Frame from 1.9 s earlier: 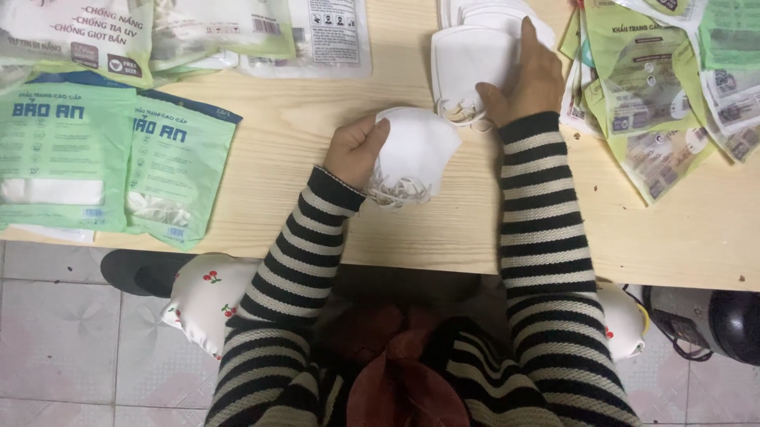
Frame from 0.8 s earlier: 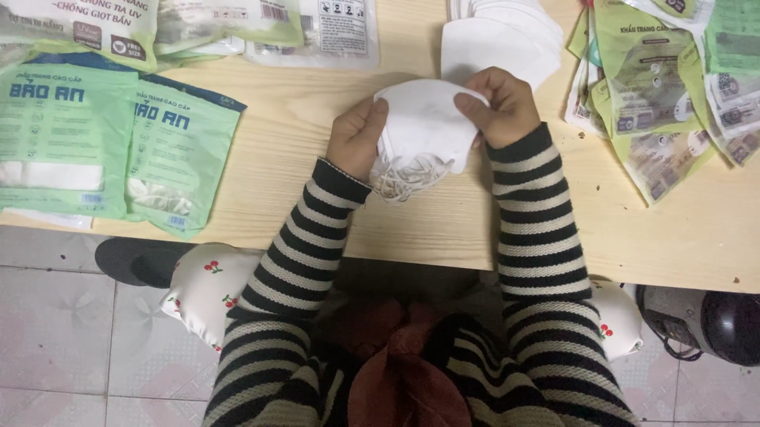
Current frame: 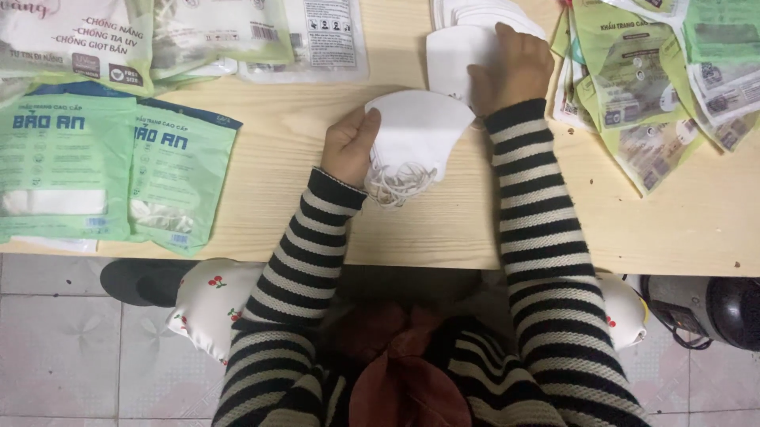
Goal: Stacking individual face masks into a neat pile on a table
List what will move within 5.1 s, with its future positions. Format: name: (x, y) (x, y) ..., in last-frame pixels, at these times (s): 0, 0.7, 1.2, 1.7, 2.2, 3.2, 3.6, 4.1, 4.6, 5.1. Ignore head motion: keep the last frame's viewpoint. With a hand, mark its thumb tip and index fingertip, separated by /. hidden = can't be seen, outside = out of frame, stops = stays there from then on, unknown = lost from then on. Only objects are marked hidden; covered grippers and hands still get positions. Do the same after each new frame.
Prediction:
white face mask: (463, 62) (473, 110) (416, 128) (425, 139) hidden hidden hidden hidden hidden hidden
white face mask: hidden hidden hidden (491, 65) (486, 71) (417, 136) (424, 143) hidden hidden hidden
white face mask: hidden hidden hidden hidden hidden hidden (488, 64) (491, 63) (422, 129) (417, 138)
left hand: (375, 111)/(393, 105) (367, 112)/(384, 109) (371, 110)/(392, 104) (385, 119)/(402, 107) (385, 124)/(399, 117) (379, 121)/(393, 107) (385, 123)/(399, 111) (382, 123)/(396, 114) (372, 116)/(387, 105) (382, 123)/(394, 111)
right hand: (473, 70)/(499, 26) (484, 82)/(486, 82) (441, 99)/(449, 100) (496, 77)/(537, 35) (522, 73)/(525, 70) (439, 103)/(453, 108) (488, 81)/(539, 33) (536, 51)/(536, 53) (449, 97)/(457, 101) (440, 101)/(444, 104)

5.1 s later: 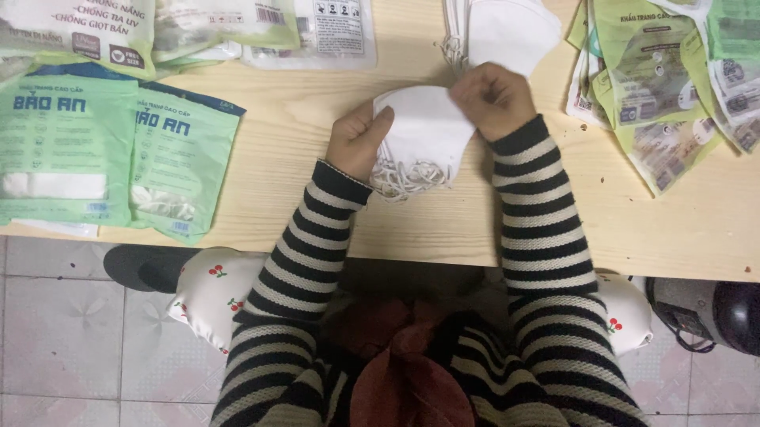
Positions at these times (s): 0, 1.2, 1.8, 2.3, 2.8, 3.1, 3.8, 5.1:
stack of white face masks: (422, 136) (429, 139) (430, 138) (427, 141) (426, 142) (433, 141) (435, 144) (432, 149)
white face mask: (511, 34) (511, 34) (502, 40) (511, 56) (433, 135) (439, 138) hidden hidden
white face mask: hidden hidden hidden hidden hidden (509, 28) (495, 38) (438, 144)
left hand: (391, 111)/(404, 98) (396, 114)/(409, 100) (398, 113)/(411, 99) (397, 114)/(409, 100) (398, 114)/(412, 100) (400, 117)/(411, 102) (404, 128)/(415, 116) (399, 120)/(401, 130)
right hand: (452, 89)/(456, 92) (509, 49)/(531, 12) (509, 51)/(538, 8) (544, 27)/(555, 29) (448, 117)/(455, 116) (489, 61)/(489, 56) (543, 16)/(547, 25) (501, 50)/outside

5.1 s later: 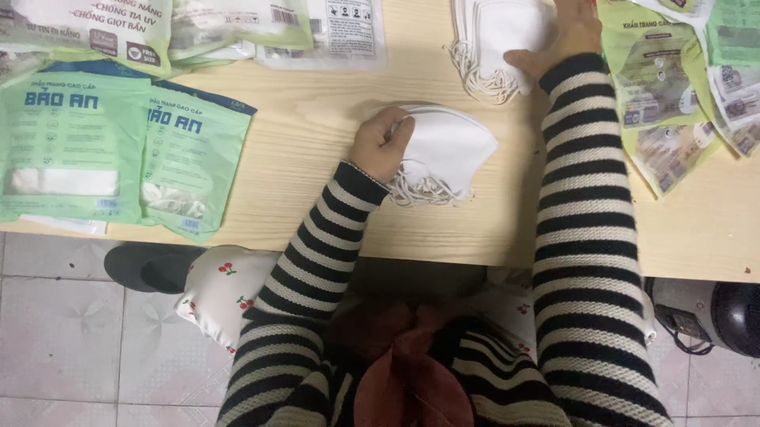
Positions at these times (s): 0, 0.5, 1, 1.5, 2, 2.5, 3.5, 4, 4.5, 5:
stack of white face masks: (442, 149) (442, 150) (441, 149) (438, 150) (444, 147) (441, 150) (440, 140) (446, 136) (457, 134) (448, 142)
white face mask: (508, 38) (505, 40) (537, 39) (449, 138) (450, 141) hidden hidden hidden hidden hidden
white face mask: hidden hidden hidden hidden (507, 29) (500, 36) (454, 126) (452, 130) hidden hidden
white face mask: hidden hidden hidden hidden hidden hidden hidden hidden (499, 29) (503, 45)
left hand: (409, 121)/(411, 131) (411, 121)/(411, 131) (411, 121)/(414, 121) (400, 113)/(411, 110) (409, 118)/(417, 119) (411, 120)/(414, 126) (399, 110)/(407, 94) (408, 112)/(412, 99) (415, 118)/(423, 97) (409, 112)/(423, 97)
right hand: (508, 55)/outside (530, 46)/(542, 29) (596, 26)/(594, 30) (467, 103)/(471, 108) (513, 43)/(513, 60) (504, 36)/(527, 9) (472, 88)/(479, 93) (501, 37)/(503, 52) (496, 40)/(530, 10) (548, 16)/(549, 19)

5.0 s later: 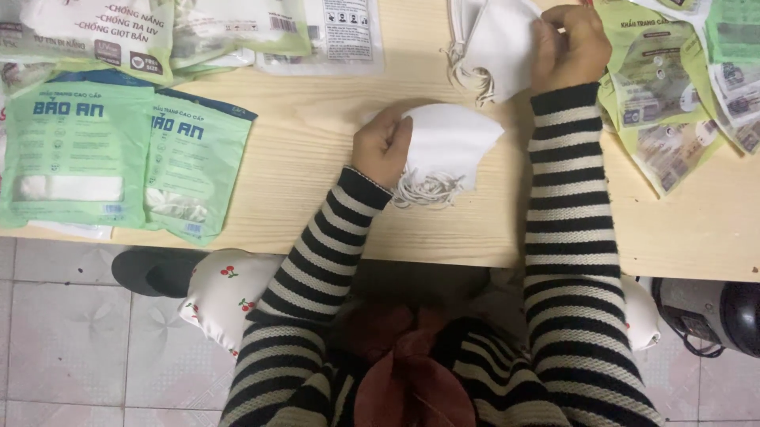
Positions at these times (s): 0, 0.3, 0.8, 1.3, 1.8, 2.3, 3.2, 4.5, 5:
stack of white face masks: (445, 147) (445, 146) (437, 149) (440, 147) (431, 154) (438, 147) (448, 146) stops
white face mask: (499, 50) (495, 53) (502, 82) (450, 133) (479, 106) (444, 140) (453, 141) hidden hidden
white face mask: hidden hidden hidden hidden hidden (500, 31) (487, 28) (456, 142) hidden
left hand: (406, 119)/(420, 104) (407, 118)/(419, 108) (404, 118)/(414, 101) (396, 112)/(409, 100) (404, 118)/(414, 106) (409, 118)/(418, 106) (414, 132)/(419, 107) (417, 124)/(425, 125) (416, 127)/(423, 126)
right hand: (543, 21)/(544, 23) (533, 32)/(527, 30) (524, 43)/(539, 33) (460, 99)/(468, 92) (502, 69)/(511, 71) (447, 110)/(460, 110) (522, 20)/(533, 13) (491, 15)/outside (500, 24)/outside

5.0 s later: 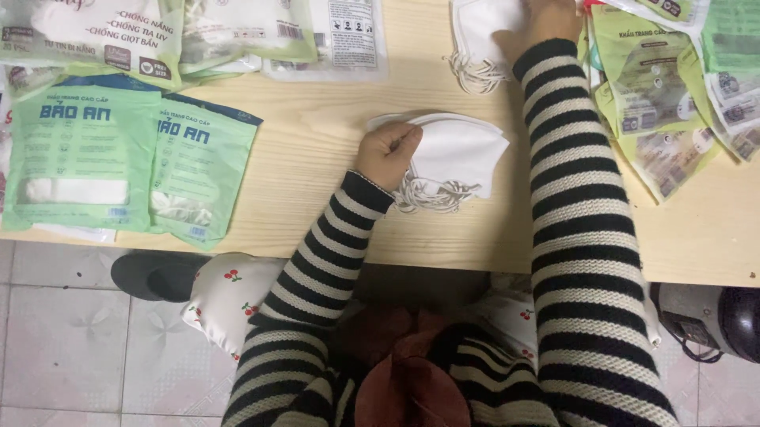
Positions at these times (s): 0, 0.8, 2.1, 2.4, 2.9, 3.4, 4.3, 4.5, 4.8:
loose pile of white face masks: (482, 36) (482, 36) (482, 36) (482, 36) (487, 42) (489, 70) (484, 63) stops
white face mask: (484, 32) (509, 59) (462, 150) (457, 154) hidden hidden hidden hidden hidden
white face mask: hidden hidden hidden hidden hidden (493, 69) (500, 74) (540, 61) (464, 125)
left hand: (418, 132)/(425, 132) (417, 129)/(422, 129) (421, 118)/(425, 115) (421, 133)/(423, 140) (424, 135)/(421, 145) (422, 135)/(423, 140) (407, 117)/(416, 118) (407, 114)/(418, 111) (406, 109)/(423, 110)
right hand: (499, 33)/(523, 1) (538, 31)/(549, 26) (481, 120)/(483, 116) (520, 59)/(517, 66) (489, 46)/(519, 14) (501, 86)/(526, 50) (540, 57)/(539, 62) (603, 28)/(611, 32) (494, 83)/(503, 84)

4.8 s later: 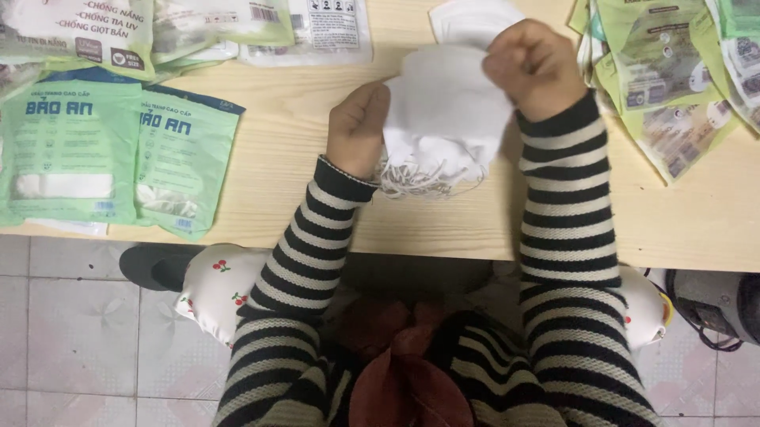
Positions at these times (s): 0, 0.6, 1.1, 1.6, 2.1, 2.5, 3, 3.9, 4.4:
stack of white face masks: (432, 144) (427, 125) (436, 140) (425, 142) (428, 135) (442, 132) (439, 145) (422, 135) (431, 133)
white face mask: (451, 104) (429, 118) hidden hidden hidden hidden hidden hidden hidden
white face mask: hidden (472, 37) (479, 51) (473, 77) (427, 119) (449, 125) hidden hidden hidden
white face mask: hidden hidden hidden hidden (473, 33) (473, 33) (475, 41) (411, 117) (426, 124)
left hand: (385, 90)/(405, 90) (377, 88)/(397, 70) (402, 108)/(422, 94) (389, 103)/(404, 80) (381, 96)/(396, 77) (398, 103)/(409, 78) (405, 112)/(422, 97) (371, 92)/(402, 80) (396, 97)/(384, 69)
right hand: (483, 57)/(491, 58) (506, 35)/(507, 42) (501, 54)/(518, 28) (494, 54)/(505, 40) (442, 78)/(450, 88) (484, 55)/(519, 12) (497, 56)/(491, 58) (435, 121)/(443, 126) (484, 54)/(488, 42)

